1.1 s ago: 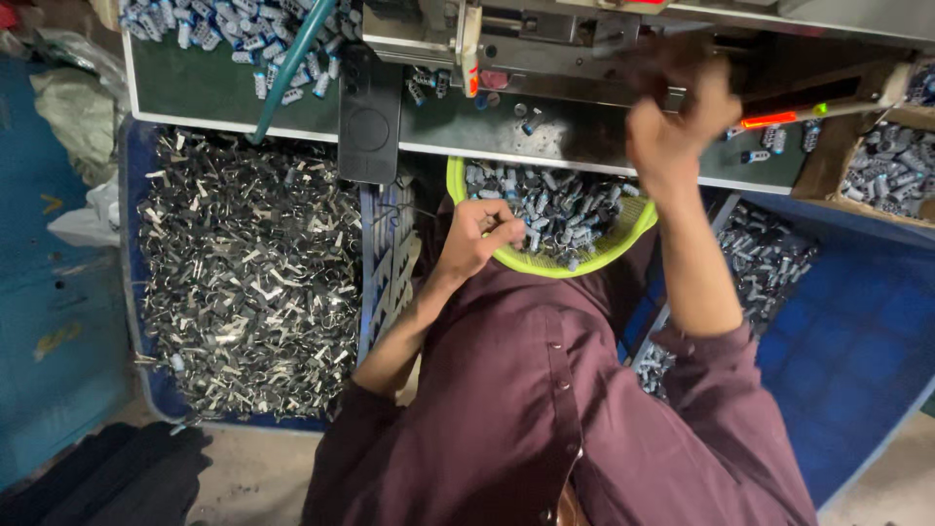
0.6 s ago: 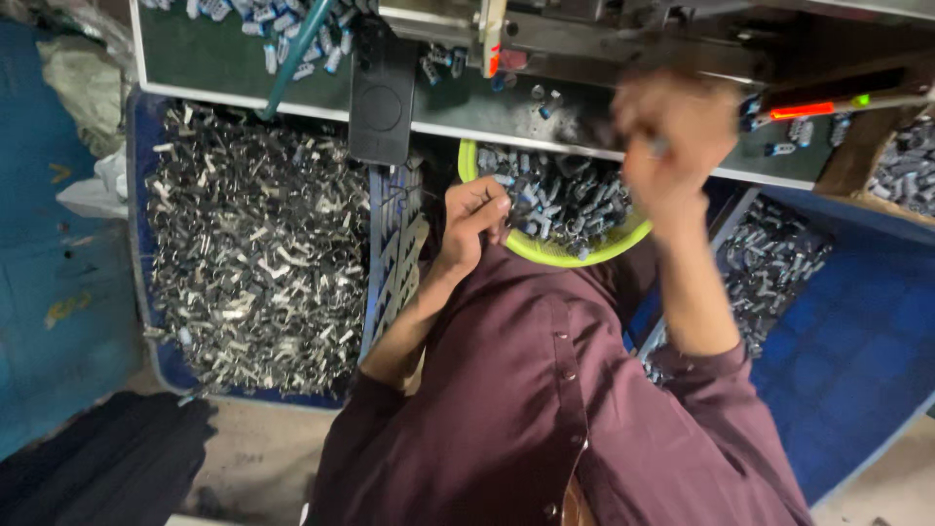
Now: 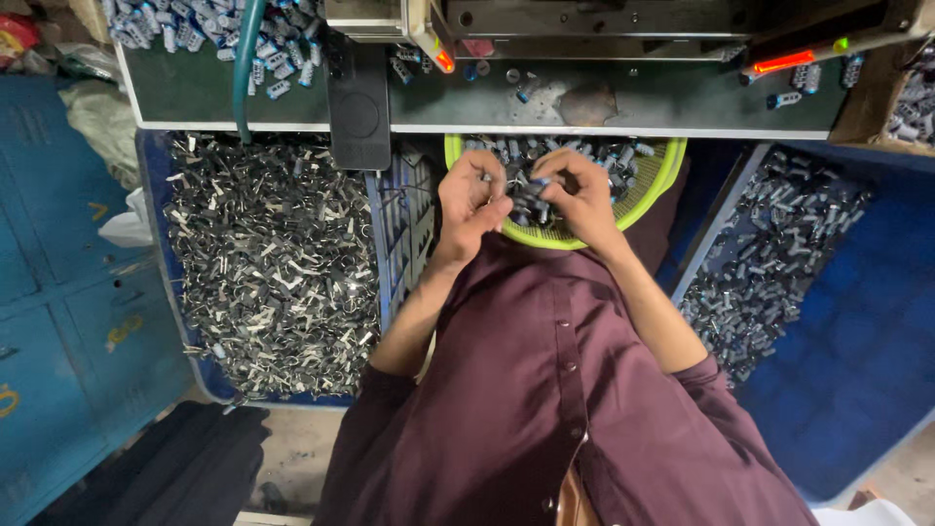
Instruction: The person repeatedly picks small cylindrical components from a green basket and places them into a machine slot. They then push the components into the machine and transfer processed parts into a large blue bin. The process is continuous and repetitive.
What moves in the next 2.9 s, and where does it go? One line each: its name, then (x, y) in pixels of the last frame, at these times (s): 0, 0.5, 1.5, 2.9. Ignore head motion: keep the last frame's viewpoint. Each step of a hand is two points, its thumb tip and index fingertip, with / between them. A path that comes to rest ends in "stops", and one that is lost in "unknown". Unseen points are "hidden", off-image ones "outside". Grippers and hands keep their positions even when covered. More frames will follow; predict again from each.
left hand: (504, 198)/(496, 183) (535, 187)/(531, 180) (515, 205)/(501, 173) (537, 165)/(536, 158)
right hand: (535, 193)/(537, 179) (547, 186)/(568, 172) unknown

